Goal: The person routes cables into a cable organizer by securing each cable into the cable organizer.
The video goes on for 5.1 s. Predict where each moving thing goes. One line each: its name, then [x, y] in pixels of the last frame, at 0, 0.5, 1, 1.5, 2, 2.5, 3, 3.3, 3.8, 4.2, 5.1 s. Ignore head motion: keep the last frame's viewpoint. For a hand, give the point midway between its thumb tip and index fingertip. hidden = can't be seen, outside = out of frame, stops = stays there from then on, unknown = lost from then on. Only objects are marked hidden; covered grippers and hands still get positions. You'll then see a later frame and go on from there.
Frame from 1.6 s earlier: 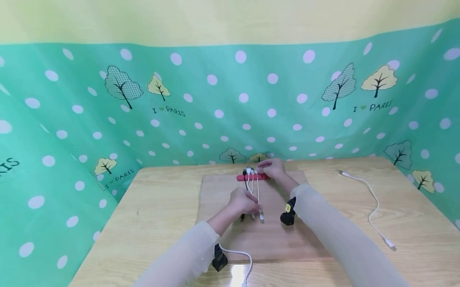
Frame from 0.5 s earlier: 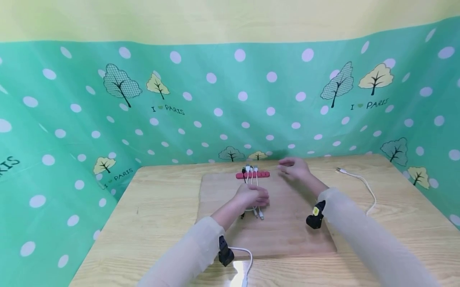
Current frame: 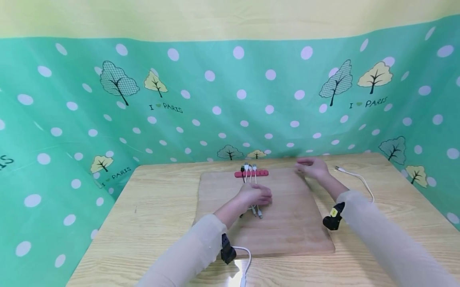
white USB cable: [372, 196] [372, 196] [372, 196] [372, 196] [372, 196] [369, 201] [370, 198] [361, 198] [351, 202] [344, 202] [338, 204]
left hand: [269, 193] [272, 193] [278, 192] [284, 193] [290, 196] [290, 197] [286, 197] [280, 195] [275, 194] [271, 195] [268, 195]
right hand: [296, 164] [315, 164] [334, 163] [347, 163] [351, 172] [349, 176] [350, 172] [348, 173] [334, 170] [325, 169] [314, 167]

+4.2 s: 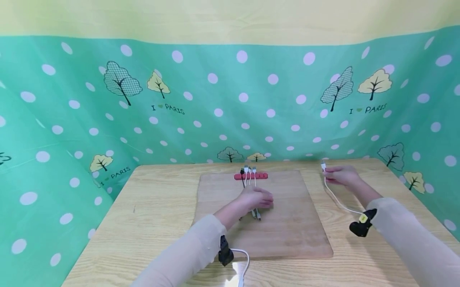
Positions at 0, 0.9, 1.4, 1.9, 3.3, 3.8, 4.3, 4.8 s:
white USB cable: [344, 206] [338, 208] [335, 209] [330, 211] [297, 213] [293, 206] [278, 207] [272, 201]
left hand: [270, 198] [268, 198] [281, 202] [289, 204] [286, 207] [284, 200] [281, 208] [279, 216]
right hand: [324, 173] [313, 171] [312, 171] [308, 171] [278, 176] [272, 170] [272, 165] [273, 159]

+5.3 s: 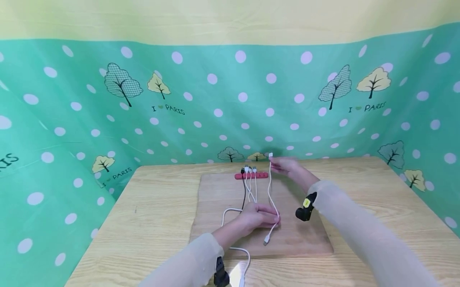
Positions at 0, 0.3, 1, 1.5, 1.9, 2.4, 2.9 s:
white USB cable: [271, 200] [272, 203] [267, 204] [264, 204] [262, 204] [264, 208] hidden
left hand: [278, 219] [277, 223] [270, 225] [266, 223] [265, 226] [266, 229] unknown
right hand: [266, 160] [263, 161] [262, 160] [261, 161] [257, 166] [257, 168] unknown

